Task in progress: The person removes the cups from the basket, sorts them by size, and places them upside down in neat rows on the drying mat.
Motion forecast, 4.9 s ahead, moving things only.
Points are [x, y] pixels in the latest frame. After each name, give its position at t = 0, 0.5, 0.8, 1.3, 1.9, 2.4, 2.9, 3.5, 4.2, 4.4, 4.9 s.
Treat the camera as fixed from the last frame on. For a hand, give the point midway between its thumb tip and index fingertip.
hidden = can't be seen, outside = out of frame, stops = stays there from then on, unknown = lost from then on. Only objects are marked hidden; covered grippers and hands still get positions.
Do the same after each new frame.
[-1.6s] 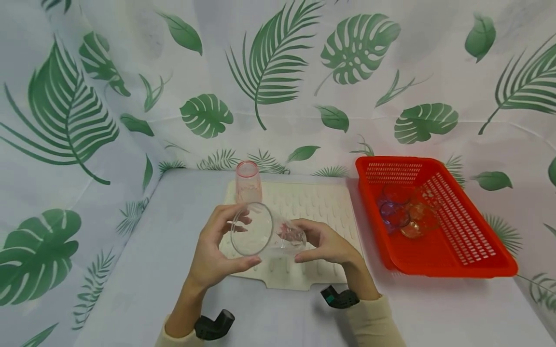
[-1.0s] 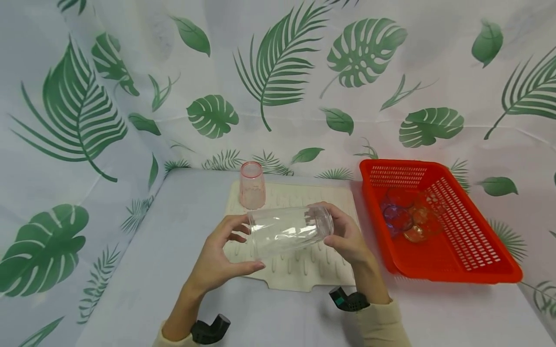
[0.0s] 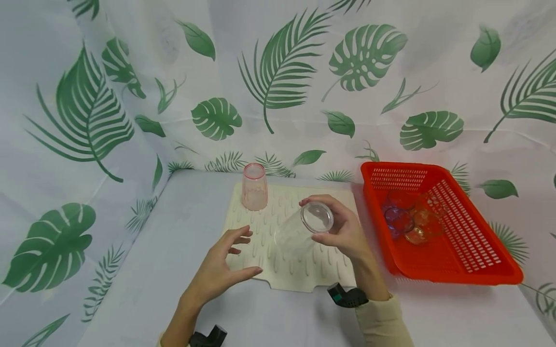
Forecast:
tall clear cup: [303, 228] [305, 205] [304, 196] [299, 190] [296, 192] stops
left hand: [267, 247] [244, 255] stops
right hand: [317, 216] [315, 194] [314, 185] [308, 179] [304, 179] [305, 176] [305, 174] [315, 166] [357, 161] [370, 163] [405, 173]

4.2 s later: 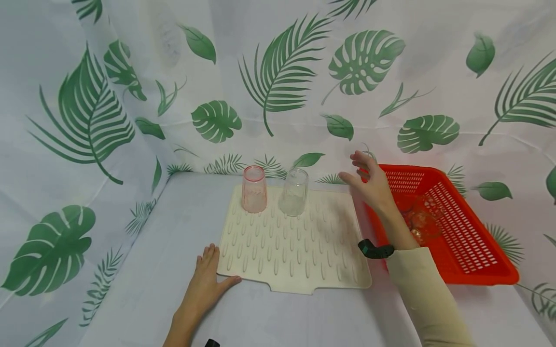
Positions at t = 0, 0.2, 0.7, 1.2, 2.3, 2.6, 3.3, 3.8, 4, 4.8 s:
small yellow-green cup: [421, 233] [421, 233] [421, 233] [421, 233] [423, 233] [422, 233] [423, 232] [433, 224] [433, 216] [419, 214]
right hand: [356, 163] [369, 166] [403, 175] [425, 196] [433, 222] [434, 224] [435, 226] [445, 218] [447, 212] [427, 208]

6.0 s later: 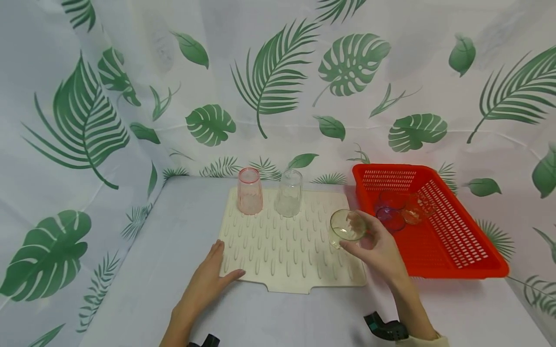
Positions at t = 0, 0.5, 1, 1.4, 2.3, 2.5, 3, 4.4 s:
small yellow-green cup: [346, 229] [326, 238] [305, 246] [295, 255] [288, 259] [288, 259] [285, 256] [279, 250]
left hand: [242, 255] [267, 245] [287, 245] [298, 254] [299, 257] [299, 256] [295, 254] [252, 257]
right hand: [355, 227] [335, 234] [315, 243] [305, 251] [297, 258] [293, 262] [289, 263] [299, 248]

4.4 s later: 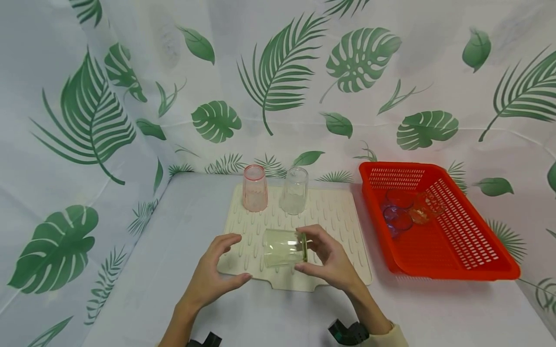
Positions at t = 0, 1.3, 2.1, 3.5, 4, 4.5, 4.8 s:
small yellow-green cup: [284, 248] [278, 220] [262, 220] [252, 217] stops
left hand: [257, 254] [239, 257] unknown
right hand: [305, 246] [293, 216] [276, 212] [263, 210] [262, 209] [264, 204] [270, 200]

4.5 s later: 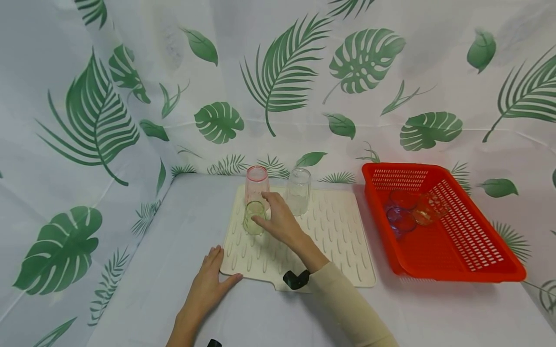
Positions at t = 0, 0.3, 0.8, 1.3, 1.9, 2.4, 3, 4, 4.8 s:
right hand: [267, 205] [273, 201] [298, 196] [325, 194] [367, 196] [398, 201] [413, 210] [412, 220] [410, 222]

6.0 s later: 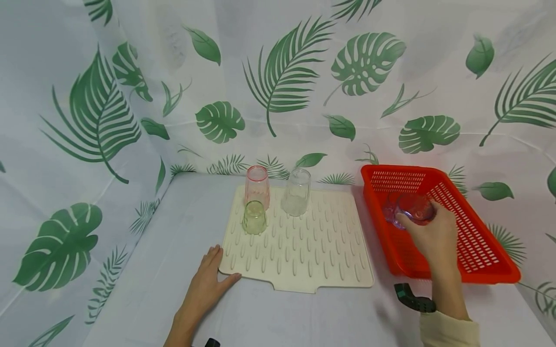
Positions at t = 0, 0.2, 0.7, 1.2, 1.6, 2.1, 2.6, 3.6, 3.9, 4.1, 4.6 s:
small blue cup: [413, 212] [414, 209] [399, 209] [378, 214] [359, 221] [345, 227] [322, 236] [298, 259] [296, 258] stops
right hand: [419, 206] [420, 204] [409, 207] [390, 214] [371, 221] [355, 229] [333, 237] [307, 257] [306, 257] [302, 260] [301, 266]

